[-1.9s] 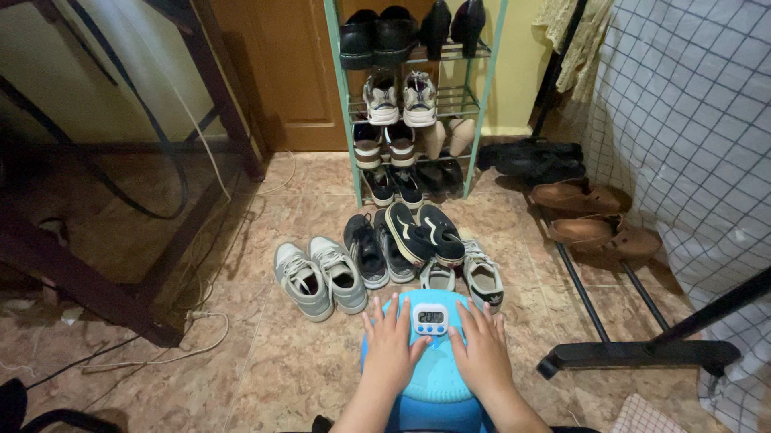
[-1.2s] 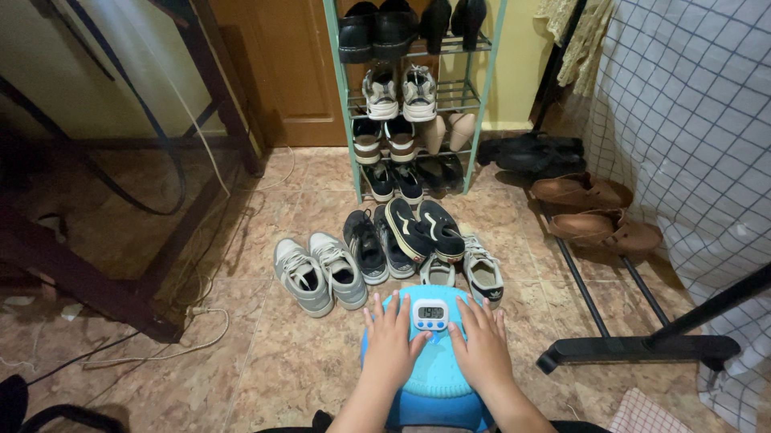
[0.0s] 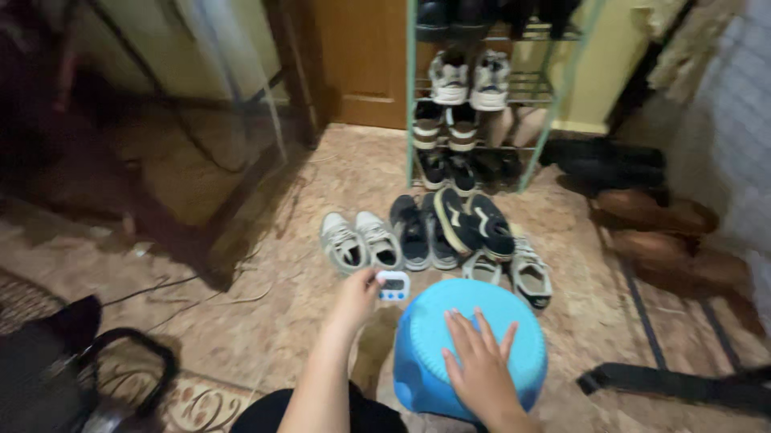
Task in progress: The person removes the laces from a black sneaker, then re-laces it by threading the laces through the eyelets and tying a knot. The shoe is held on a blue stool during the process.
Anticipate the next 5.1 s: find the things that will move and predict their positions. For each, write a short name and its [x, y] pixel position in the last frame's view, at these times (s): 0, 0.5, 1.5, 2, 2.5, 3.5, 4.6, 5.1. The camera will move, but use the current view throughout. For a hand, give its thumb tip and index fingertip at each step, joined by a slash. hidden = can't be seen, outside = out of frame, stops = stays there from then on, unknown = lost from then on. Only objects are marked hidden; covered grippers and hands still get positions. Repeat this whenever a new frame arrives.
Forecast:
white and blue digital timer: [393, 285] [369, 314] [361, 319] stops
black sneaker with white stripe: [455, 220] [455, 220] [455, 220] [454, 219] [445, 266] [460, 351] stops
left hand: [382, 280]/[381, 277] [358, 309]/[358, 307] [432, 296]/[433, 286] [427, 295]/[429, 283] [386, 275]/[385, 256] [437, 331]/[421, 333] [444, 321]/[458, 302] [457, 312]/[459, 307]
right hand: [446, 352]/[449, 315] [452, 354]/[452, 320] [473, 257]/[483, 242] [459, 240]/[469, 230] [543, 301]/[530, 284] [489, 336]/[497, 303] [487, 335]/[498, 320] [469, 333]/[475, 317]

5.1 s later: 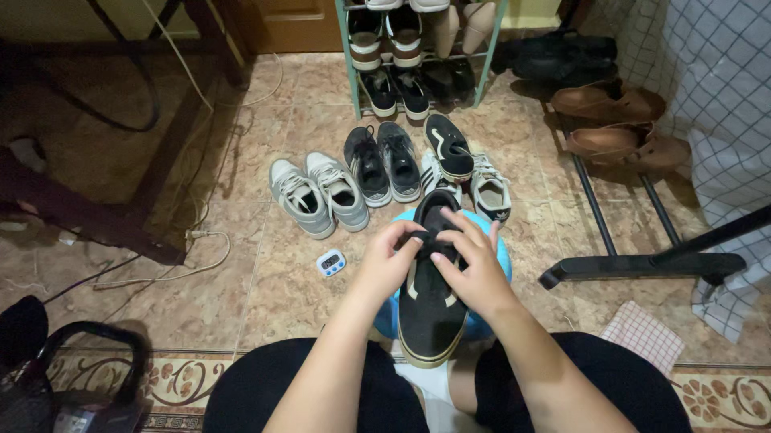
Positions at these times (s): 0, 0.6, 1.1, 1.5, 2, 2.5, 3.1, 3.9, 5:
black shoelace: [429, 249] [441, 245] [445, 236] [434, 247] [438, 243] [440, 259] [435, 260] [441, 255] [438, 247]
left hand: [420, 241]/[422, 236] [433, 256]/[427, 242] [418, 238]/[412, 233] [370, 214]/[375, 213] [344, 211]/[331, 191] [433, 253]/[437, 236] [425, 247]/[425, 245] [431, 244]/[424, 251] [303, 203]/[323, 205]
right hand: [435, 259]/[439, 243] [464, 238]/[460, 239] [514, 219]/[508, 220] [519, 243]/[512, 242] [637, 210]/[617, 183] [450, 258]/[447, 238] [447, 261]/[445, 258] [462, 241]/[461, 241] [593, 205]/[569, 216]

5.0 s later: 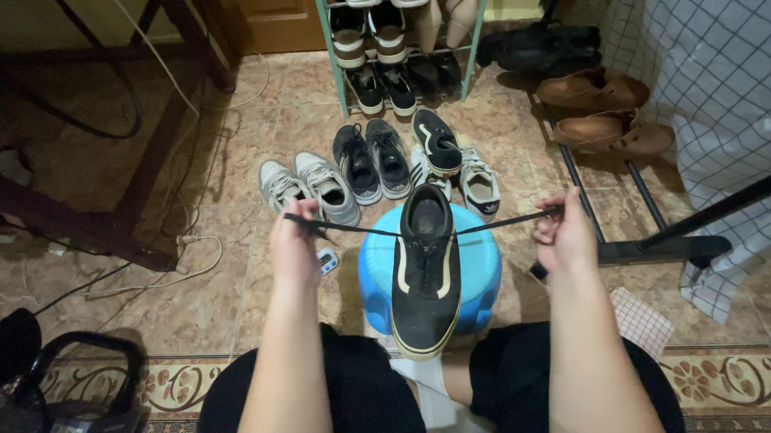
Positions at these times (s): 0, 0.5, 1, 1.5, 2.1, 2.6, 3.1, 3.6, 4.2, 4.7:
black sneaker with white stripe: [425, 273] [425, 273] [430, 261] [433, 248] [428, 251] stops
black shoelace: [426, 242] [425, 248] [437, 244] [440, 229] [428, 233] [407, 237] [435, 233] [391, 237] [449, 234] [422, 245]
left hand: [290, 204]/[310, 205] [376, 229]/[368, 215] [431, 249]/[429, 242] [431, 239]/[425, 234] [421, 241]/[409, 242] [368, 225]/[376, 224] [426, 243]/[426, 232] [322, 240]/[326, 237] [414, 250]/[422, 240] [404, 235]/[401, 226]
right hand: [578, 193]/[555, 206] [487, 227]/[491, 195] [449, 248]/[448, 228] [442, 244]/[445, 217] [441, 246]/[444, 220] [439, 246]/[443, 219] [438, 248]/[443, 220] [439, 246]/[441, 220] [502, 222]/[497, 223] [459, 234]/[461, 225]

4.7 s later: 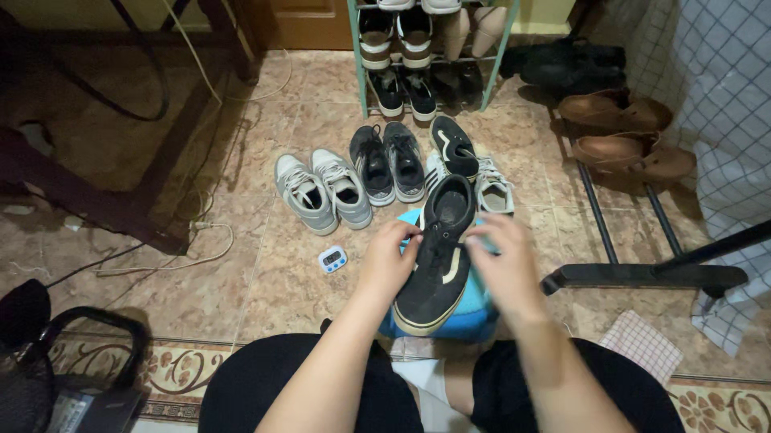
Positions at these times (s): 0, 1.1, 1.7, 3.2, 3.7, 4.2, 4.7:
black shoelace: [435, 250] [443, 252] [440, 252] [440, 256] [443, 265] [458, 267] [454, 257]
left hand: [418, 238]/[415, 230] [429, 243]/[438, 217] [431, 243]/[429, 226] [424, 247]/[437, 226] [419, 232]/[419, 226] [421, 233]/[421, 227] [421, 235]/[427, 224]
right hand: [474, 242]/[476, 233] [446, 256]/[450, 250] [441, 266]/[445, 259] [456, 280]/[451, 285] [468, 293]/[460, 300] [481, 289]/[473, 298] [524, 315]/[509, 339]

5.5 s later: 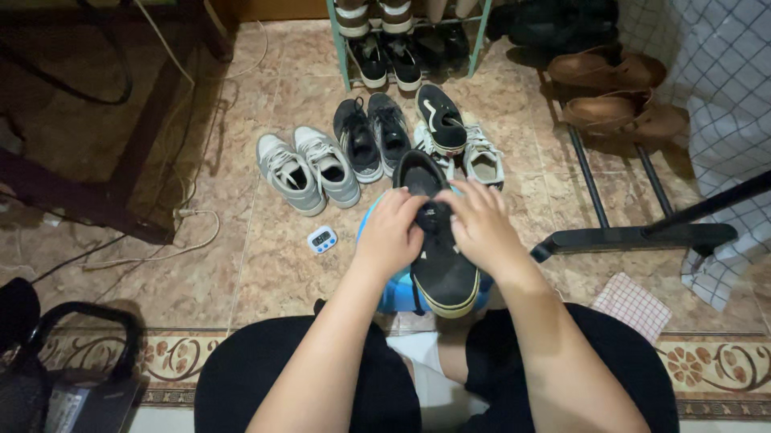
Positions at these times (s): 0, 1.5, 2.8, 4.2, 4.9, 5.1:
black shoelace: [434, 227] [434, 227] [426, 240] [413, 301] [425, 240] [424, 236]
left hand: [414, 228]/[423, 197] [431, 203]/[429, 197] [411, 213]/[419, 193] [427, 240]/[418, 227] [415, 221]/[426, 202] [412, 216]/[419, 207]
right hand: [455, 219]/[442, 197] [461, 219]/[457, 189] [435, 232]/[434, 228] [429, 309]/[413, 299] [439, 231]/[443, 226] [444, 227]/[452, 223]

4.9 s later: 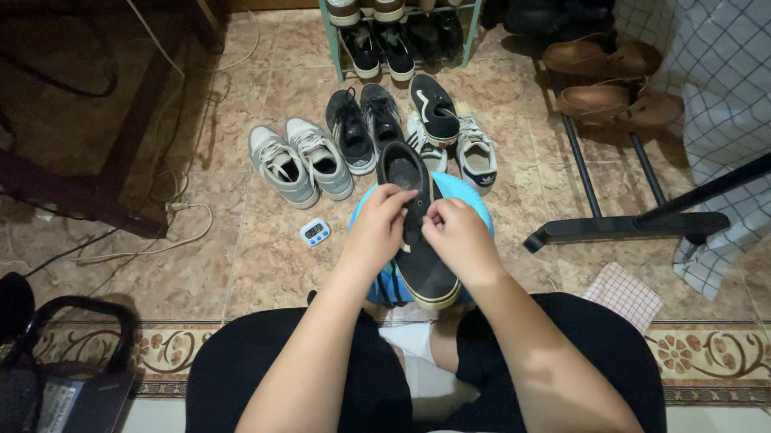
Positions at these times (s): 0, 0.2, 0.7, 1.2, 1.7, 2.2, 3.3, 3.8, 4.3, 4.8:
black shoelace: [416, 232] [414, 228] [416, 225] [422, 226] [423, 230] [425, 230] [422, 223] [437, 216] [425, 219] [443, 210]
left hand: [403, 213]/[413, 194] [400, 208]/[407, 199] [402, 210]/[410, 203] [399, 212]/[412, 203] [398, 213]/[420, 196] [425, 211]/[419, 207] [419, 200]/[414, 196] [421, 200]/[415, 196] [414, 204]/[419, 198] [414, 207]/[418, 200]
right hand: [427, 223]/[432, 218] [432, 219]/[440, 215] [429, 216]/[436, 213] [442, 224]/[446, 222] [443, 235]/[444, 235] [438, 226]/[432, 221] [435, 213]/[439, 209] [465, 208]/[478, 174] [445, 212]/[450, 210] [501, 202]/[508, 195]

